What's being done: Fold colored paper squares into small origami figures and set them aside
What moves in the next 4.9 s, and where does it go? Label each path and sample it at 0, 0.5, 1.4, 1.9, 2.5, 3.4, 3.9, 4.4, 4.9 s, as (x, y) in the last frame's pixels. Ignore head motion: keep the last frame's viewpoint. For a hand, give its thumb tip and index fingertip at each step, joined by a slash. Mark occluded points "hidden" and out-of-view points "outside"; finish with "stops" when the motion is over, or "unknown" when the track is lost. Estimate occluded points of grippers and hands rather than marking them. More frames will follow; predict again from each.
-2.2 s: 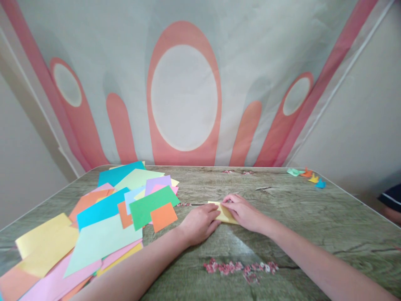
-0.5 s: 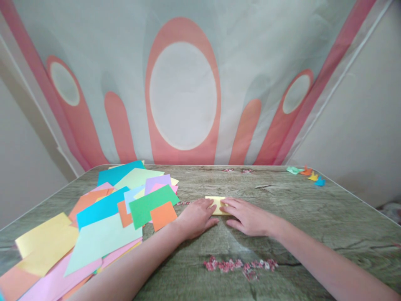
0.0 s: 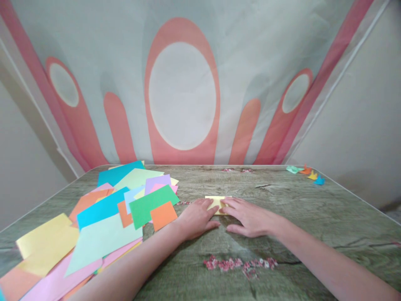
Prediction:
left hand: (220, 225)/(219, 209) (219, 223)/(219, 206) (217, 218)/(217, 205) (217, 219)/(217, 204) (217, 221)/(219, 207) (204, 217)/(203, 214) (206, 214)/(201, 217) (210, 212)/(209, 214) (214, 214)/(210, 215)
right hand: (230, 231)/(220, 212) (227, 228)/(220, 214) (222, 224)/(219, 210) (233, 215)/(232, 212) (228, 211)/(221, 207) (227, 211)/(221, 207) (230, 210)/(229, 211) (225, 211)/(226, 215) (224, 214)/(222, 213)

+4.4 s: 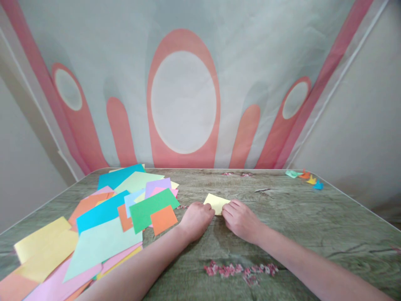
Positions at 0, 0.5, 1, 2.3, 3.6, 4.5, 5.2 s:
left hand: (211, 216)/(209, 219) (214, 219)/(211, 220) (215, 220)/(216, 216) (225, 229)/(221, 212) (232, 240)/(224, 217) (232, 238)/(223, 218) (228, 230)/(226, 218)
right hand: (225, 216)/(226, 219) (225, 218)/(222, 217) (228, 212)/(227, 216) (227, 205)/(229, 208) stops

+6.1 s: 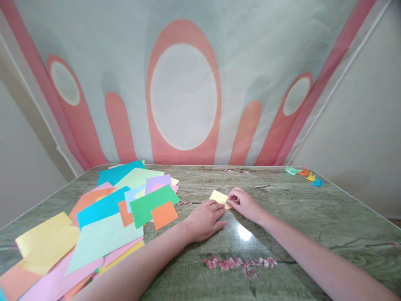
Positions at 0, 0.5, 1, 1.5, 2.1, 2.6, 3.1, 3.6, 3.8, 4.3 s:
left hand: (227, 224)/(229, 212) (225, 218)/(224, 207) (224, 218)/(223, 209) (225, 218)/(224, 208) (226, 221)/(223, 208) (219, 218)/(217, 214) (207, 206)/(211, 204) (211, 210)/(212, 210) (214, 214)/(213, 215) (211, 212)/(214, 214)
right hand: (229, 201)/(230, 202) (229, 206)/(221, 205) (227, 207)/(221, 206) (242, 202)/(229, 202) (227, 210)/(222, 207) (228, 209)/(222, 207) (229, 212)/(219, 207) (231, 211)/(218, 207) (230, 212)/(217, 208) (230, 215)/(218, 212)

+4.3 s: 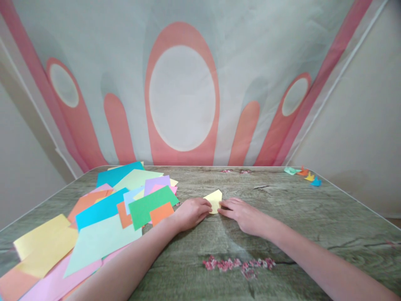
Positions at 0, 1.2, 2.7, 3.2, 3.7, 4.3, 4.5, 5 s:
left hand: (210, 213)/(213, 214) (212, 223)/(214, 211) (204, 211)/(211, 212) (210, 207)/(210, 209) (211, 200)/(210, 203) (208, 201)/(208, 200) stops
right hand: (229, 216)/(217, 212) (225, 222)/(209, 216) (235, 222)/(216, 213) (236, 221)/(216, 213) (241, 215)/(217, 202) (238, 216)/(217, 210) (237, 215)/(216, 210) (234, 215)/(216, 209)

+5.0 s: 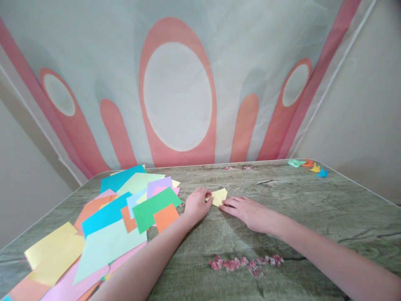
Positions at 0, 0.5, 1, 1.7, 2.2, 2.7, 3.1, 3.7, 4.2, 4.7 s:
left hand: (211, 198)/(211, 197) (220, 219)/(219, 204) (223, 225)/(219, 203) (224, 224)/(219, 204) (224, 224)/(219, 204) (225, 225)/(219, 204) (224, 223)/(221, 205) (222, 220)/(221, 203) (221, 217)/(221, 202) (219, 224)/(221, 207)

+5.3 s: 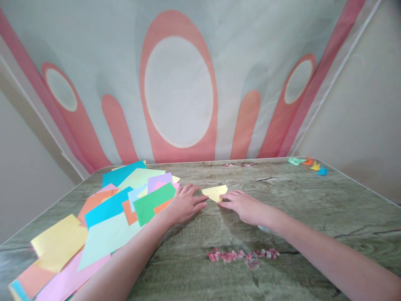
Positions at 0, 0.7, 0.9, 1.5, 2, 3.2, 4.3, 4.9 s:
left hand: (205, 204)/(209, 198) (204, 203)/(204, 194) (206, 199)/(205, 192) (211, 198)/(208, 191) (211, 199)/(209, 192) (213, 198)/(218, 195) (214, 201)/(217, 200) (213, 202)/(218, 198)
right hand: (234, 208)/(218, 206) (234, 208)/(218, 206) (234, 207)/(217, 205) (229, 207)/(219, 207) (225, 206)/(219, 204) (226, 197)/(220, 190) (225, 199)/(219, 197) (227, 199)/(218, 195)

